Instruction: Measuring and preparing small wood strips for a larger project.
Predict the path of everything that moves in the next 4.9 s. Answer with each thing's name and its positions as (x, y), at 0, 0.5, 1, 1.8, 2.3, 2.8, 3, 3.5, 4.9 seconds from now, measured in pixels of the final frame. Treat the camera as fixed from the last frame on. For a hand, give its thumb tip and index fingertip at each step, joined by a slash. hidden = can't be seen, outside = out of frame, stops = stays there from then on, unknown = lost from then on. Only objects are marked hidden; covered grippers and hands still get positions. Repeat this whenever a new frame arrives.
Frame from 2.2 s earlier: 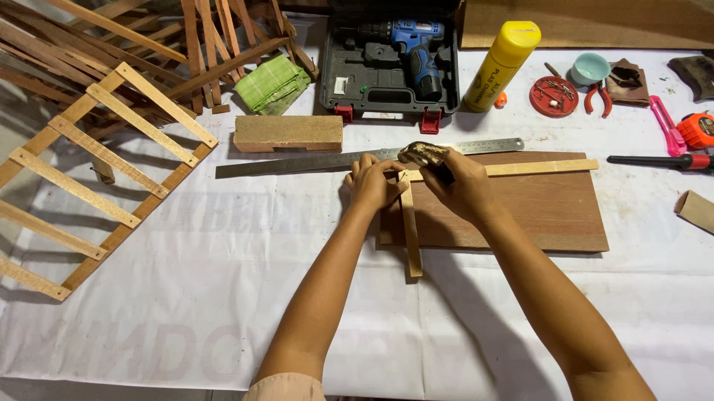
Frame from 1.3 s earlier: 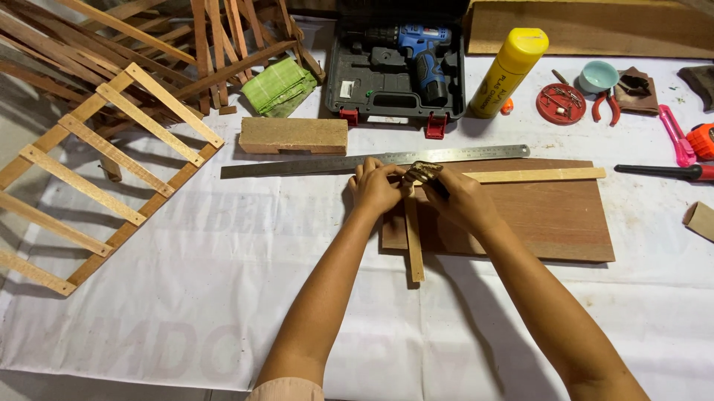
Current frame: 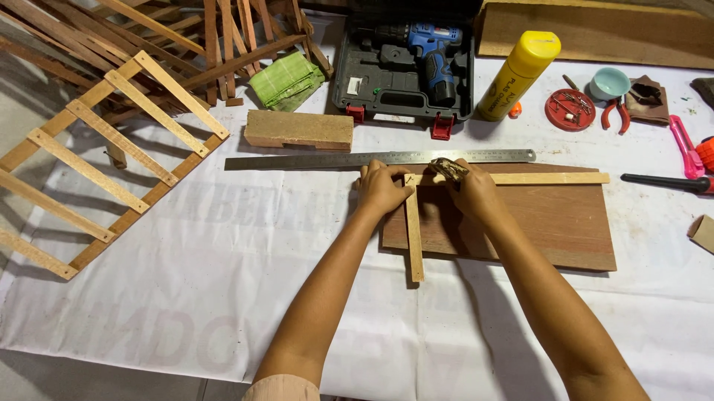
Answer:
claw hammer with black handle: (450, 173) (425, 173) (428, 173) (430, 171) (411, 164) (400, 175) (406, 164) (400, 178) (419, 168)
long light wood strip: (509, 178) (491, 178) (489, 177) (489, 177) (494, 171) (489, 175) stops
short wood strip with nail: (414, 229) (395, 227) (396, 228) (397, 228) (401, 223) (397, 228) stops
left hand: (412, 193)/(408, 176) (389, 189)/(380, 169) (393, 189)/(385, 172) (393, 188)/(384, 174) (384, 169)/(387, 170) (393, 185)/(388, 181) (392, 185)/(386, 181) (394, 186)/(386, 178) (391, 183)/(386, 172)
right hand: (447, 184)/(453, 175) (426, 185)/(429, 169) (426, 182)/(428, 172) (426, 181)/(430, 169) (405, 173)/(412, 150) (397, 188)/(405, 173) (401, 174)/(410, 166) (400, 187)/(406, 172) (410, 177)/(412, 170)

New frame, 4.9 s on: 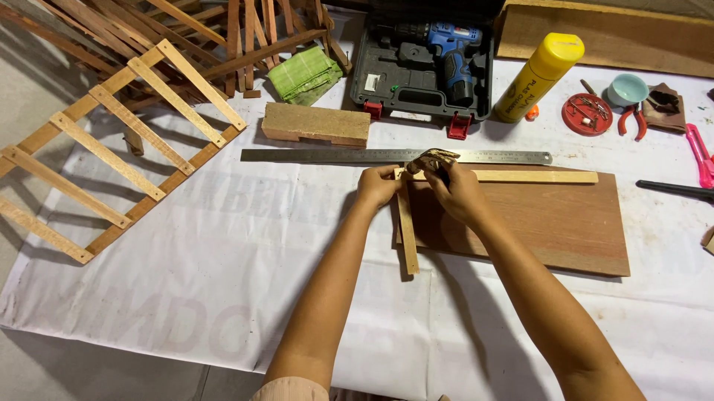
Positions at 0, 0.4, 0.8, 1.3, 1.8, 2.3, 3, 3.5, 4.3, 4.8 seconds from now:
claw hammer with black handle: (437, 165) (432, 160) (418, 169) (418, 171) (430, 168) (429, 157) (425, 159) (417, 169) stops
right hand: (428, 173)/(430, 166) (422, 168)/(425, 161) (416, 177)/(428, 175) (415, 180)/(427, 177) (419, 172)/(423, 150) (420, 165)/(426, 166) (416, 165)/(420, 162) (414, 179)/(427, 177) stops

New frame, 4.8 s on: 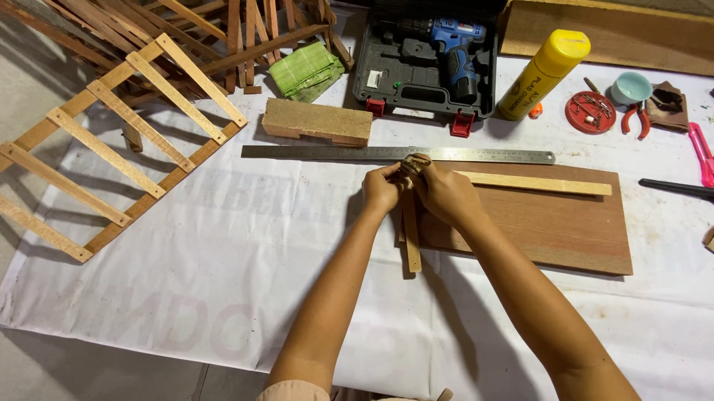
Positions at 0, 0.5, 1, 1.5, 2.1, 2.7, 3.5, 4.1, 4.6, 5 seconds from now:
claw hammer with black handle: (416, 168) (451, 166) (458, 172) (456, 172) (512, 187) (664, 228) (680, 231) outside stops
long light wood strip: (508, 182) (503, 186) (501, 186) (499, 183) (483, 179) (462, 175) stops
short wood strip with nail: (411, 222) (406, 219) (401, 220) (394, 220) (393, 201) (381, 213) stops
left hand: (407, 180)/(400, 166) (411, 170)/(400, 164) (419, 180)/(402, 163) (413, 180)/(397, 163) (487, 165)/(481, 173) (659, 228)/(653, 215) (658, 226)/(667, 207) outside outside outside
right hand: (415, 179)/(426, 170) (439, 184)/(449, 171) (455, 184)/(461, 176) (453, 183)/(458, 162) (505, 194)/(520, 176) (660, 242)/(678, 220) (677, 244)/(694, 223) outside outside outside

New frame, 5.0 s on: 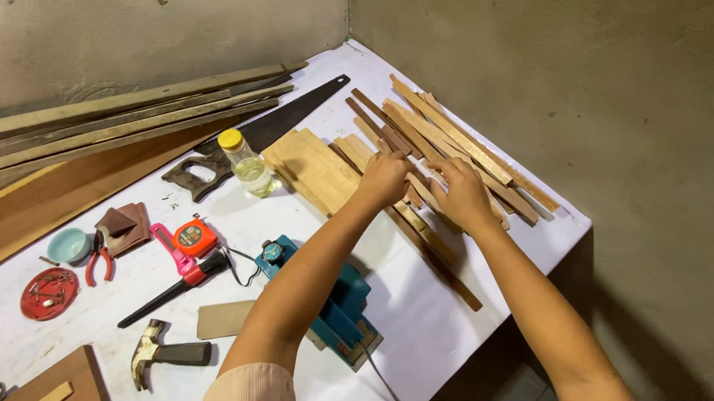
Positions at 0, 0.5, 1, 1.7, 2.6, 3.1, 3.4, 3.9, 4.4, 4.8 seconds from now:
short wood strip with end holes: (424, 192) (412, 184) (417, 175) (435, 154) (391, 163) (327, 201) (258, 240) (126, 384) outside outside
left hand: (405, 183)/(417, 177) (401, 188)/(401, 180) (401, 177)/(410, 167) (431, 165)/(426, 163) (382, 151)/(366, 138) (321, 208)/(325, 193) (252, 251)/(253, 235) (123, 389)/(122, 374) outside outside
right hand: (434, 181)/(431, 164) (402, 197)/(409, 169) (420, 184)/(419, 170) (445, 156)/(446, 149) (407, 183)/(405, 165) (339, 210)/(333, 195) (271, 245)/(267, 227) (139, 391)/(139, 368) outside outside

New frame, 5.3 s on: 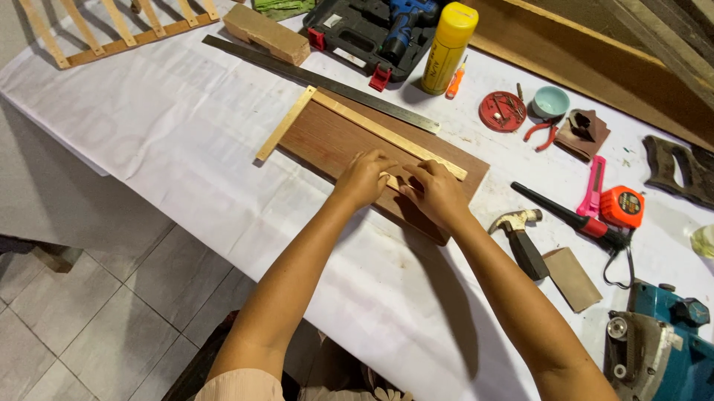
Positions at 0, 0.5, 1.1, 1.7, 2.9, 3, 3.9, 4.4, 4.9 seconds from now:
short wood strip with end holes: (392, 182) (375, 158) (371, 160) (366, 161) (366, 161) (366, 161) (341, 144) (359, 154) (349, 149)
folded tan sandpaper: (571, 278) (571, 278) (571, 278) (571, 278) (557, 212) (518, 191) (348, 143) (336, 132) (366, 148)
left hand: (387, 177)/(395, 162) (369, 161)/(378, 151) (369, 162)/(378, 147) (504, 221)/(522, 212) (549, 191)/(556, 182) (516, 176)/(520, 165) (328, 139)/(336, 136) (335, 136)/(342, 136) (336, 152)/(350, 139)
right hand: (401, 189)/(406, 166) (381, 168)/(379, 154) (373, 170)/(382, 150) (528, 230)/(542, 211) (530, 224)/(567, 194) (504, 211)/(528, 179) (360, 162)/(353, 151) (343, 150)/(339, 139) (362, 167)/(367, 152)

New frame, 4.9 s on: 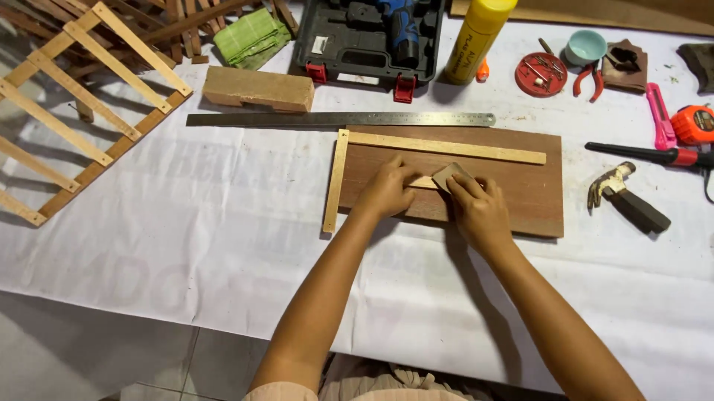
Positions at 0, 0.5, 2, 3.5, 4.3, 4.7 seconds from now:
long light wood strip: (444, 147) (444, 147) (444, 147) (444, 147) (420, 149) (391, 143)
short wood strip with nail: (336, 180) (336, 180) (336, 180) (336, 180) (326, 196) (298, 186)
short wood strip with end holes: (425, 183) (451, 196) (473, 205) (466, 204) (460, 216) (460, 216)
folded tan sandpaper: (451, 177) (471, 179) (475, 175) (464, 179) (457, 135) (470, 170)
left hand: (410, 190)/(419, 171) (439, 217)/(432, 196) (484, 218)/(486, 206) (478, 244)/(469, 208) (394, 157)/(397, 145) (343, 154)/(351, 141)
right hand: (449, 197)/(449, 179) (470, 198)/(471, 181) (495, 196)/(480, 179) (481, 203)/(467, 183) (432, 155)/(429, 143) (394, 147)/(386, 136)

